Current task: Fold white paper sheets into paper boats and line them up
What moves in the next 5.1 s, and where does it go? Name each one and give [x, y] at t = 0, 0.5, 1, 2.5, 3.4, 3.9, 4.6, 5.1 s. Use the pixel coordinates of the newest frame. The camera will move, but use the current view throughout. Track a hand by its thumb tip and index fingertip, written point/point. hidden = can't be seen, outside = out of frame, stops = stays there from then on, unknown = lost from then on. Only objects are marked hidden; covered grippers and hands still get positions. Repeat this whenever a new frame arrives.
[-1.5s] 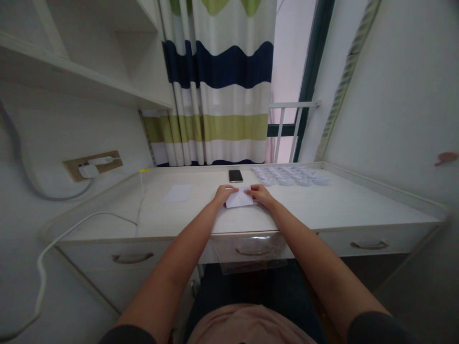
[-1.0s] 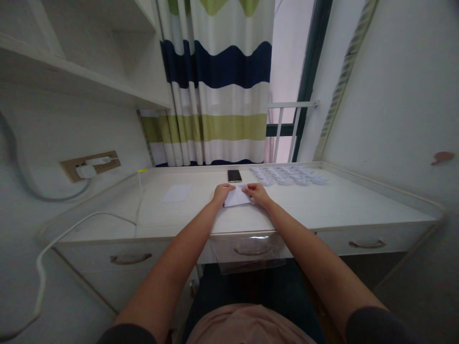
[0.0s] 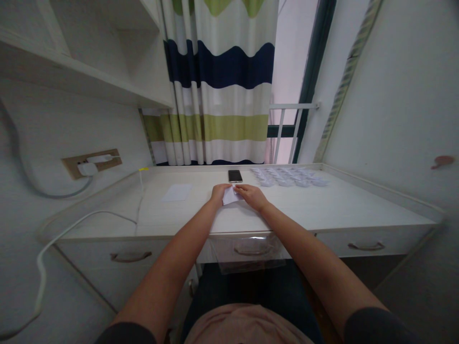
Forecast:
folded white paper boat: [230, 196] [230, 196] [231, 196] [242, 193] [241, 192] [240, 192] [236, 188] [243, 196]
left hand: [234, 185]/[231, 186] [233, 185]/[231, 186] [236, 184]/[233, 185] [243, 196]/[243, 189] [242, 195]/[241, 189] [240, 194]/[239, 189] [237, 189]/[234, 184] [243, 198]/[242, 194]
right hand: [240, 194]/[232, 191] [237, 194]/[232, 192] [237, 190]/[234, 191] [244, 187]/[244, 189] stops

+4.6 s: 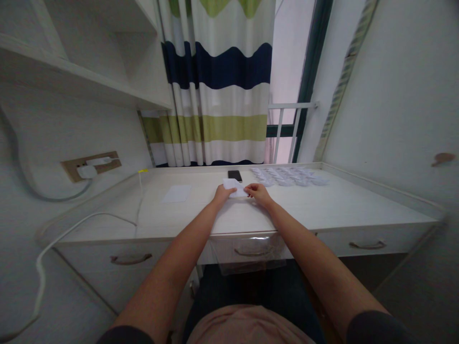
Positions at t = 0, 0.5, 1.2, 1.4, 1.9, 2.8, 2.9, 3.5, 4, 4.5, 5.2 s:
folded white paper boat: [236, 188] [242, 196] [244, 197] stops
left hand: [237, 189]/[234, 185] [242, 198]/[242, 194] [241, 188]/[244, 185] [241, 189]/[244, 185] [244, 189]/[245, 186] [246, 193]/[244, 197] [246, 194]/[243, 199] [247, 195]/[242, 201] [247, 195]/[242, 201] [248, 196]/[237, 201] unknown

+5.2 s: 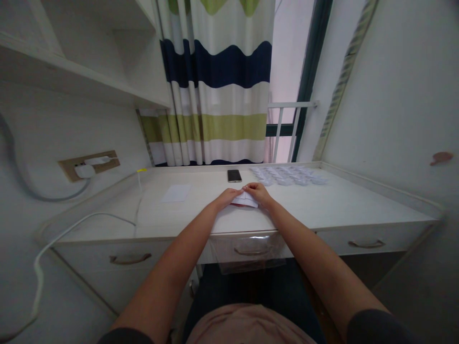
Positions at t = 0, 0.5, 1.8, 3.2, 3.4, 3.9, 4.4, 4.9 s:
folded white paper boat: [245, 199] [244, 197] [238, 188] [238, 191] [238, 190] [237, 191] [238, 191] [242, 191]

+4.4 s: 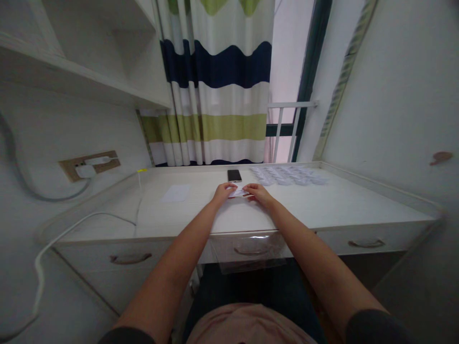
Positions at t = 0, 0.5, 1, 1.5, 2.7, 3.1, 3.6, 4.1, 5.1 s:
folded white paper boat: [238, 191] [242, 191] [243, 188] [241, 190] [241, 186] [239, 183] [236, 182] [238, 187] [234, 187]
left hand: [237, 188]/[238, 188] [243, 187]/[243, 191] [242, 189]/[243, 185] [239, 185]/[241, 186] [240, 184]/[240, 183] [237, 181]/[236, 174] [232, 180]/[233, 174] [238, 189]/[234, 183] [227, 186]/[230, 185]
right hand: [243, 190]/[244, 190] [245, 184]/[249, 188] [248, 182]/[252, 187] [245, 186]/[246, 188] [245, 186]/[247, 184] [245, 184]/[245, 181] [241, 182]/[242, 179] [236, 190]/[239, 188] [243, 190]/[241, 187]

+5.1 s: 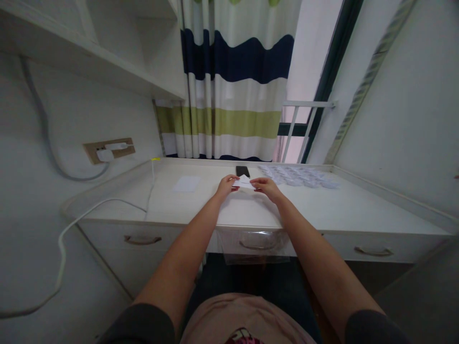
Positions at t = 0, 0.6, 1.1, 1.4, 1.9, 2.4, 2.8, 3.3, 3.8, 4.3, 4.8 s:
folded white paper boat: [243, 183] [248, 182] [249, 183] [249, 183] [249, 184] [251, 189] [250, 192] [249, 194] [249, 193] [251, 193] [253, 190]
left hand: [236, 181]/[239, 180] [240, 181]/[241, 180] [243, 186]/[244, 180] [243, 184]/[243, 180] [243, 184]/[243, 181] [247, 185]/[247, 185] [250, 189]/[248, 190] [249, 190]/[247, 191] [250, 189]/[249, 191] stops

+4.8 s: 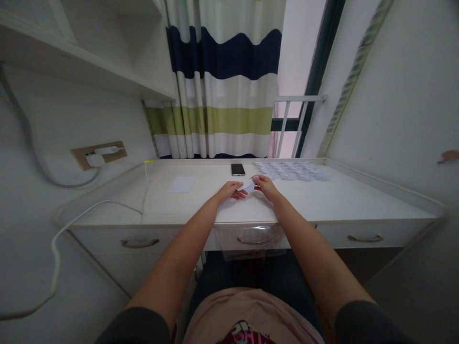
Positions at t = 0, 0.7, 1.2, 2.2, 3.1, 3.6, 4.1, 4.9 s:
left hand: [245, 184]/[246, 189] [241, 180]/[244, 184] [240, 178]/[241, 180] [247, 189]/[244, 187] [237, 185]/[240, 180] [237, 182]/[239, 177] [243, 186]/[237, 182] [247, 190]/[242, 184]
right hand: [251, 178]/[251, 181] [254, 174]/[250, 178] [256, 173]/[256, 175] [245, 186]/[244, 180] [244, 185]/[244, 181] [247, 182]/[245, 179] [245, 182]/[245, 182] [243, 184]/[244, 188]

